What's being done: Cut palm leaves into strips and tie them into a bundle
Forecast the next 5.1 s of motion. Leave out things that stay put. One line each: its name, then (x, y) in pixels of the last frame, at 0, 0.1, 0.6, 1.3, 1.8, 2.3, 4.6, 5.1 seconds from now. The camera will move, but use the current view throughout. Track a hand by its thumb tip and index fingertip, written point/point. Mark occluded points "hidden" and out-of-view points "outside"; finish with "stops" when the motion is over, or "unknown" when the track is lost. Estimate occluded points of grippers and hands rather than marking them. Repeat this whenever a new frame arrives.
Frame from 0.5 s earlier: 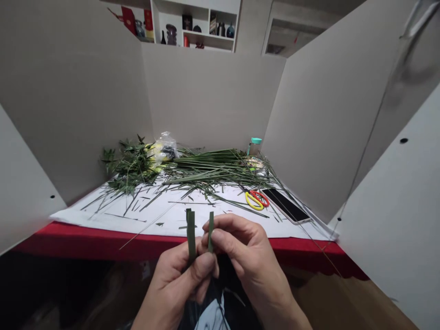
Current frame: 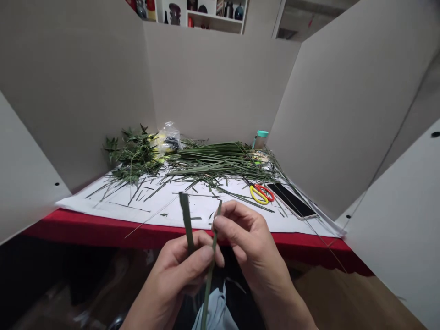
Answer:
bunch of short palm leaf strips: (188, 229) (185, 232) (196, 213) (217, 175) (220, 178) (225, 175) hidden hidden
short palm leaf strip: (210, 266) (207, 268) (208, 236) (232, 173) (228, 180) (228, 173) hidden hidden
left hand: (215, 244)/(217, 268) (214, 244)/(214, 264) (218, 220)/(214, 232) (222, 170)/(226, 175) (226, 175)/(227, 177) (227, 177)/(226, 188) unknown
right hand: (213, 219)/(219, 223) (215, 214)/(222, 221) (215, 212)/(214, 213) (234, 159)/(236, 162) (228, 167)/(230, 170) (223, 172)/(221, 175) (236, 163)/(233, 163) (211, 162)/(211, 159)

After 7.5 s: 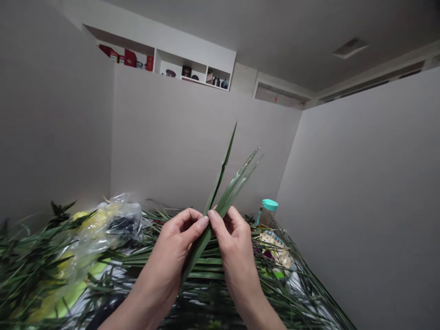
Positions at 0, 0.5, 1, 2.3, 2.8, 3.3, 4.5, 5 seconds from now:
long pointed palm leaf: (208, 205) (204, 207) (138, 185) (148, 203) (187, 211) (213, 228) (229, 277) (236, 293)
long pointed palm leaf: (220, 211) (226, 207) (282, 236) hidden (203, 249) (244, 260) (270, 295) (277, 307)
long pointed palm leaf: (218, 208) (222, 206) hidden (166, 213) hidden hidden hidden hidden
left hand: (216, 217)/(207, 228) (206, 213)/(198, 224) (153, 190)/(143, 198) (171, 197)/(175, 203) (196, 203)/(201, 217) (220, 230)/(226, 249) (239, 258)/(254, 329) (248, 270)/(282, 300)
right hand: (211, 210)/(218, 225) (210, 213)/(207, 225) (259, 195)/(260, 206) unknown

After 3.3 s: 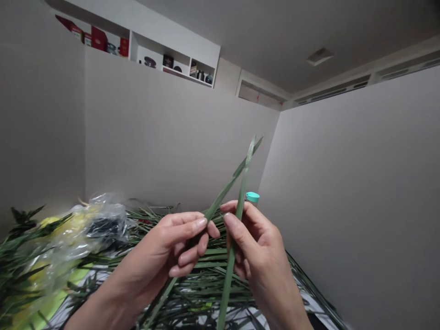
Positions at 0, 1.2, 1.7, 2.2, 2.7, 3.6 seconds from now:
long pointed palm leaf: (205, 220) (222, 257) (229, 267) (230, 255) (228, 229) (228, 226)
long pointed palm leaf: (233, 243) (254, 265) (259, 273) (257, 268) (255, 261) (253, 264)
left hand: (212, 220)/(217, 236) (229, 241)/(243, 291) (238, 248)/(263, 266) (237, 249)/(255, 263) (236, 243)/(222, 267) (232, 238)/(228, 264)
right hand: (223, 210)/(219, 216) (232, 224)/(237, 248) (239, 220)/(242, 241) (234, 222)/(237, 247) (225, 225)/(215, 231) (228, 216)/(235, 253)

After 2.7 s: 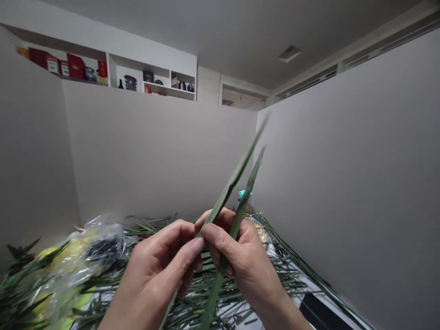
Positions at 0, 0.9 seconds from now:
right hand: (199, 224)/(195, 231) (204, 217)/(214, 247)

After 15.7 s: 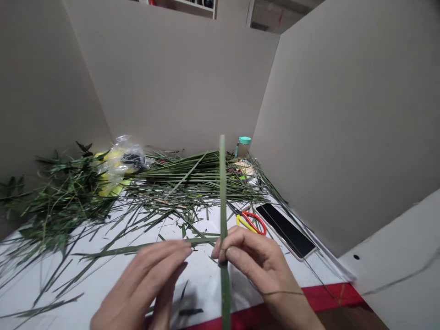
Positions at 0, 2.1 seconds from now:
long pointed palm leaf: (223, 243) (256, 224)
right hand: (224, 249)/(218, 264) (266, 233)/(258, 235)

